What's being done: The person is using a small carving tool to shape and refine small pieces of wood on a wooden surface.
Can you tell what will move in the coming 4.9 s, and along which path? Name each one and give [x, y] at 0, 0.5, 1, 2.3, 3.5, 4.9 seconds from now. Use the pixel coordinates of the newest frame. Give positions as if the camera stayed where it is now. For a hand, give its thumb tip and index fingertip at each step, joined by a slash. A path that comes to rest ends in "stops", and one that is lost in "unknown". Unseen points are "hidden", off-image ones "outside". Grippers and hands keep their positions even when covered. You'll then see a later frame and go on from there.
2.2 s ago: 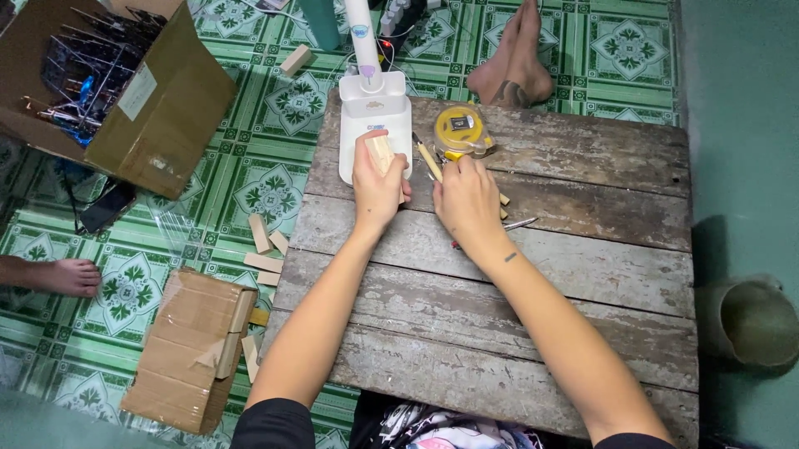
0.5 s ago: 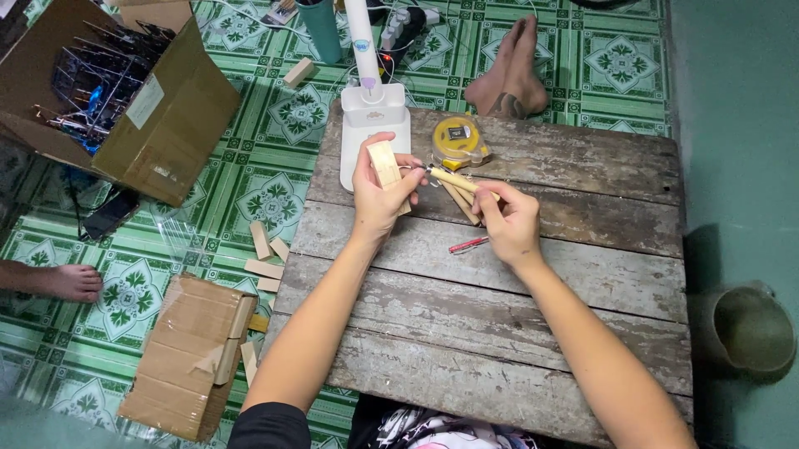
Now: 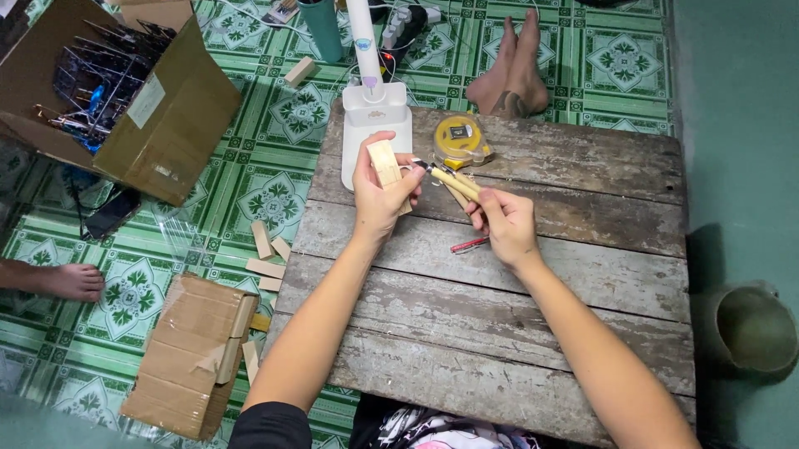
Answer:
small pale wooden block: [387, 171] [378, 169] [402, 172] [424, 185] [432, 192] [430, 194]
wooden-handled carving tool: [454, 183] [446, 187] [457, 189] [451, 211] stops
left hand: [422, 169]/[391, 135] [404, 157]/[380, 132] [431, 179]/[405, 138] [453, 200]/[438, 150] [452, 192]/[450, 170] [452, 187]/[454, 177]
right hand: [482, 186]/[467, 210] [471, 197]/[462, 218] [478, 192]/[461, 211] [440, 216]/[444, 221] [448, 213]/[457, 225] [448, 208]/[459, 224]

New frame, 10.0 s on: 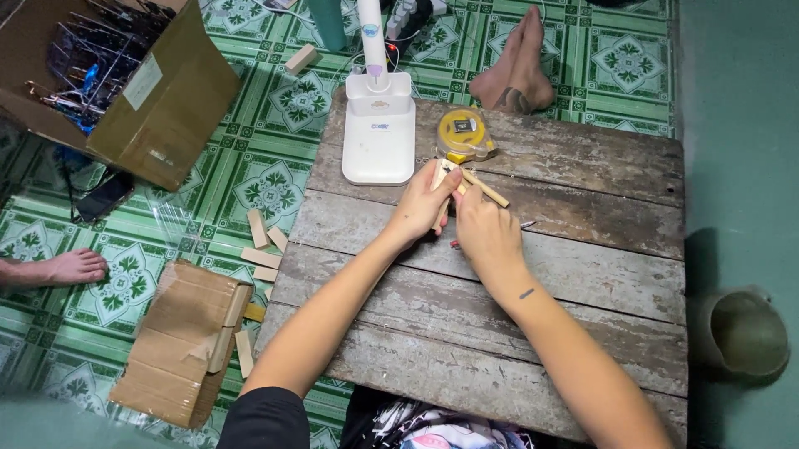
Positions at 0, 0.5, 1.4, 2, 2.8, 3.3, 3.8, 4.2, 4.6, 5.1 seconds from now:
left hand: [459, 170]/[459, 177] [458, 175]/[462, 164] [457, 176]/[460, 179] [464, 177]/[457, 168] [464, 182]/[461, 183] [463, 183]/[458, 171] [463, 184]/[465, 180] [463, 177]/[464, 182] [464, 187]/[461, 176] [465, 175]/[460, 183]

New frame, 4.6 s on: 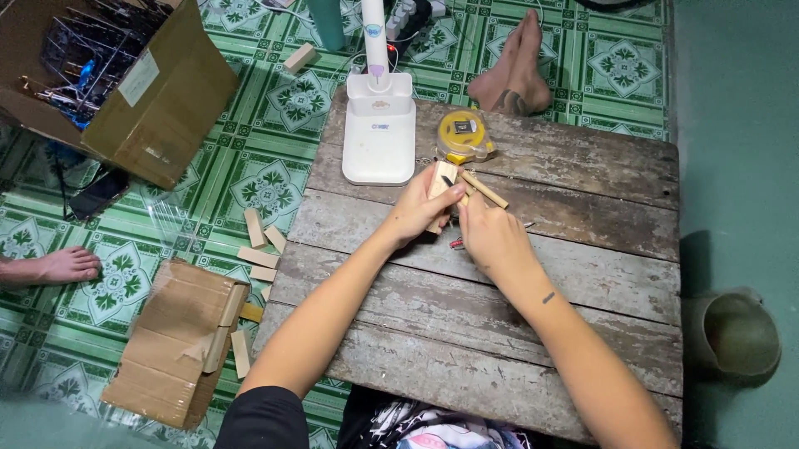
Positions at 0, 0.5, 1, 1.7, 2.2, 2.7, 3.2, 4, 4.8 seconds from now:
left hand: [466, 186]/[462, 176] [466, 175]/[461, 183] [461, 188]/[453, 170] [451, 189]/[456, 172] [455, 190]/[459, 169] [457, 186]/[455, 181] [457, 176]/[450, 183] [457, 178]/[454, 176] [463, 182]/[450, 189]
right hand: [460, 208]/[474, 216] [462, 194]/[476, 204] [461, 204]/[475, 213] [462, 200]/[467, 212] [448, 209]/[459, 219] [454, 209]/[466, 221] [450, 204]/[464, 216] [454, 204]/[469, 211] [461, 204]/[472, 213]

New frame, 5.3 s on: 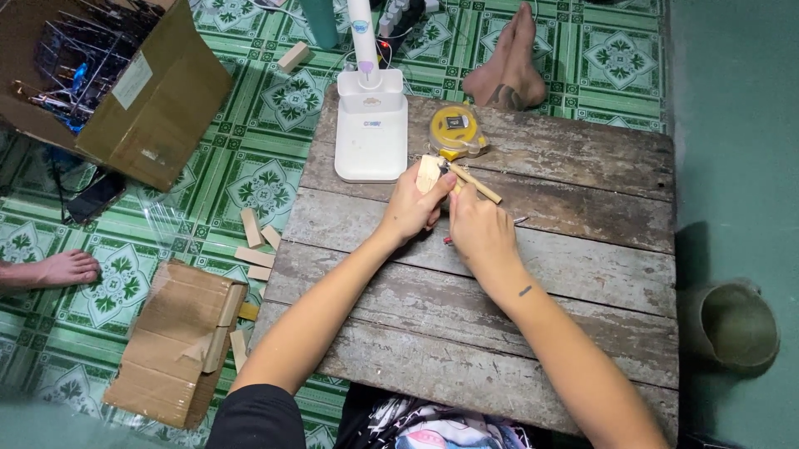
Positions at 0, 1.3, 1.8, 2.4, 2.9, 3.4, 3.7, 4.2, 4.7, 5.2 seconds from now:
small pale wooden block: [427, 177] [431, 178] [399, 165] [427, 176] stops
left hand: [456, 172]/[441, 187] [456, 182]/[443, 169] [414, 146]/[415, 147] [447, 189]/[442, 153] [453, 181]/[450, 151] [451, 180]/[451, 160] [451, 179]/[451, 163] [454, 174]/[449, 178] [452, 172]/[447, 174] [457, 182]/[451, 175]

